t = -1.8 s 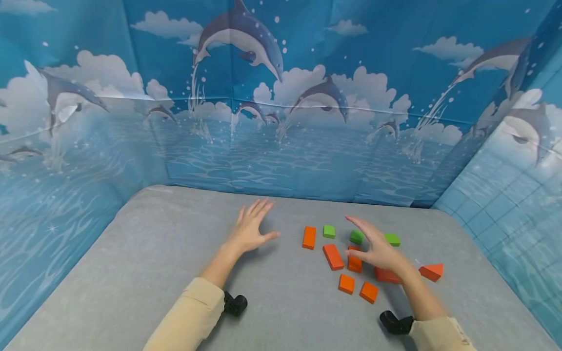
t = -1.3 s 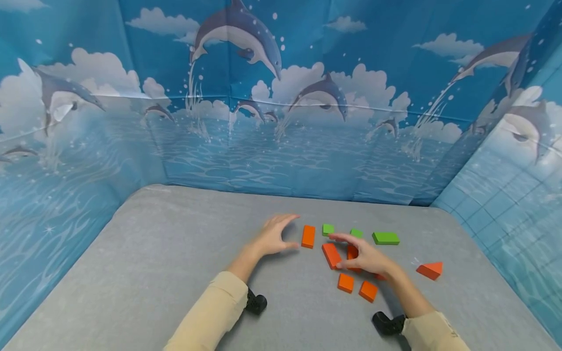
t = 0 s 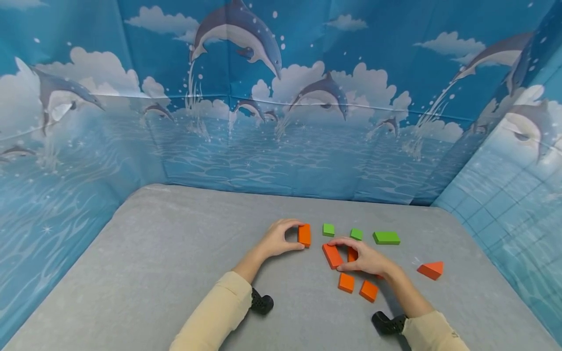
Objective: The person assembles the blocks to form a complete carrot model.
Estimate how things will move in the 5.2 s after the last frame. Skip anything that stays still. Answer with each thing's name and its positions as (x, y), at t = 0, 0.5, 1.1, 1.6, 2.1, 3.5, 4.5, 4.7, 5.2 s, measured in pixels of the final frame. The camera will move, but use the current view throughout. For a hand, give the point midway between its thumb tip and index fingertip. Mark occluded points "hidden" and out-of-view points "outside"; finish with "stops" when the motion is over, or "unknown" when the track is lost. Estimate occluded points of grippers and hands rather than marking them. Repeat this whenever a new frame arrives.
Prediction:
orange rectangular block: (305, 235) (279, 241) stops
red-orange rectangular block: (333, 255) (333, 255) (332, 255) (308, 243) (291, 244) stops
orange rectangular block: (353, 256) (353, 256) (353, 256) (353, 256) (353, 256) (353, 256) (355, 256) (354, 256) (321, 242)
left hand: (313, 235) (288, 242) (285, 246) stops
right hand: (341, 255) (341, 255) (341, 256) (316, 244) (298, 245) (342, 240) (361, 257) (360, 256) (327, 243)

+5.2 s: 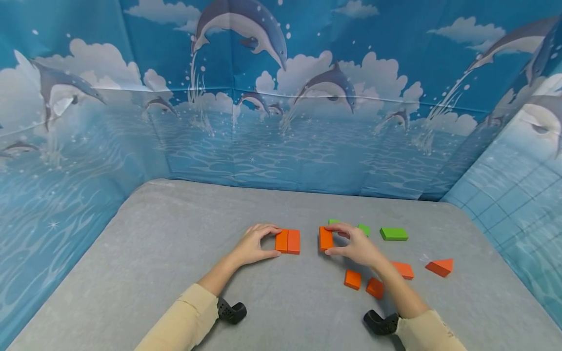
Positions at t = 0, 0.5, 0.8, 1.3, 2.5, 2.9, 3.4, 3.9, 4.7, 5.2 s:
orange rectangular block: (327, 239) (307, 241) stops
orange square block: (353, 280) (353, 280) (353, 280) (353, 280) (353, 280) (353, 279) (337, 265) (299, 254) (287, 257) (287, 258)
right hand: (334, 240) (313, 243) (312, 243) (312, 244) (360, 278) (360, 280) (344, 267) (305, 255) (296, 260) (297, 260)

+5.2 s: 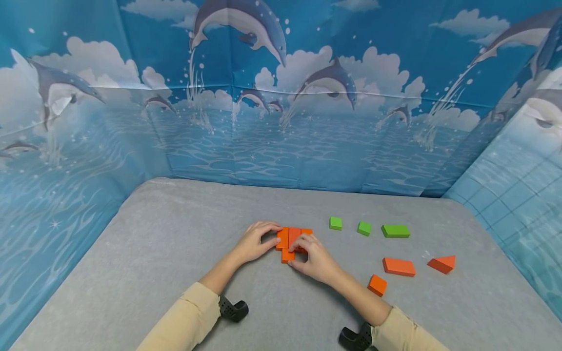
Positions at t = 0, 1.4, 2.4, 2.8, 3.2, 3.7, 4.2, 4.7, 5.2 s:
orange square block: (377, 285) (377, 285) (374, 281) (344, 259) (309, 255) (302, 255) stops
right hand: (297, 258) (373, 268) (379, 278) (349, 260) (316, 256) (308, 257) (308, 257) (308, 258) (317, 251)

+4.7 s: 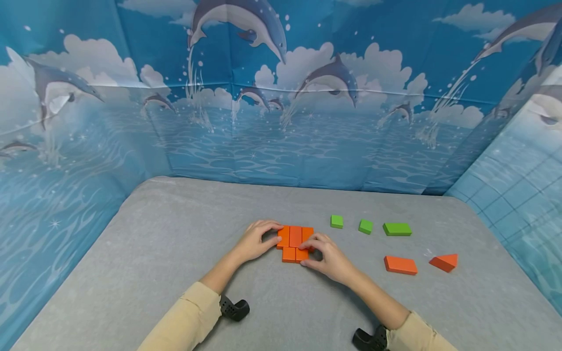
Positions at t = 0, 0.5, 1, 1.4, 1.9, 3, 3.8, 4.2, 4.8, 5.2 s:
red-orange rectangular block: (400, 265) (400, 265) (400, 265) (400, 265) (401, 266) (329, 257) (297, 271) stops
right hand: (309, 257) (318, 250) (384, 248) (413, 260) (414, 263) (343, 259) (310, 272) stops

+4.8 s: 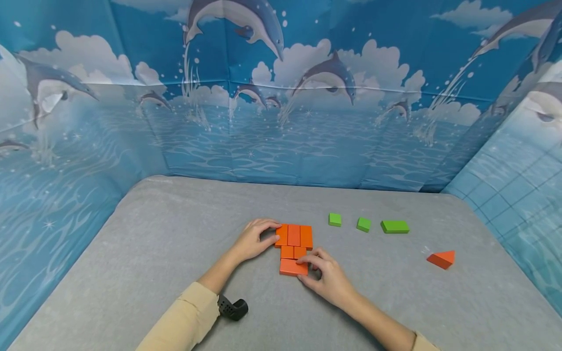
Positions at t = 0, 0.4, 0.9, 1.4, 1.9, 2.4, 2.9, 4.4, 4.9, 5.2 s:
red-orange triangular block: (443, 259) (443, 259) (443, 259) (443, 259) (443, 259) (443, 259) (442, 259) (299, 274) (293, 277) (293, 276)
right hand: (306, 271) (307, 270) (306, 269) (359, 235) (434, 236) (454, 252) (453, 258) (307, 278) (301, 281) (301, 279)

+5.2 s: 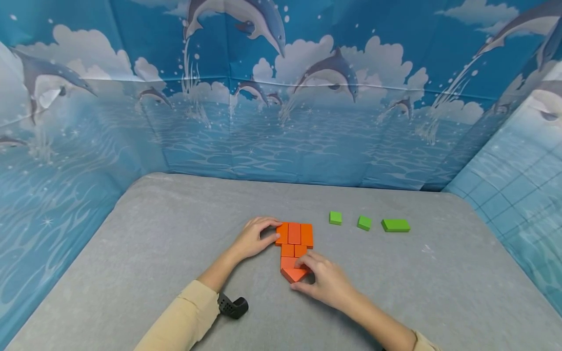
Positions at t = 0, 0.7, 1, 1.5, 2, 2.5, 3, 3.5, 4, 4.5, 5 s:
green rectangular block: (396, 225) (396, 225) (396, 225) (396, 225) (396, 225) (397, 225) (398, 224) (356, 197) (301, 209) (295, 214) (295, 216)
right hand: (301, 278) (301, 279) (301, 278) (366, 220) (405, 221) (408, 223) (410, 222) (367, 199) (313, 209) (307, 212) (307, 214)

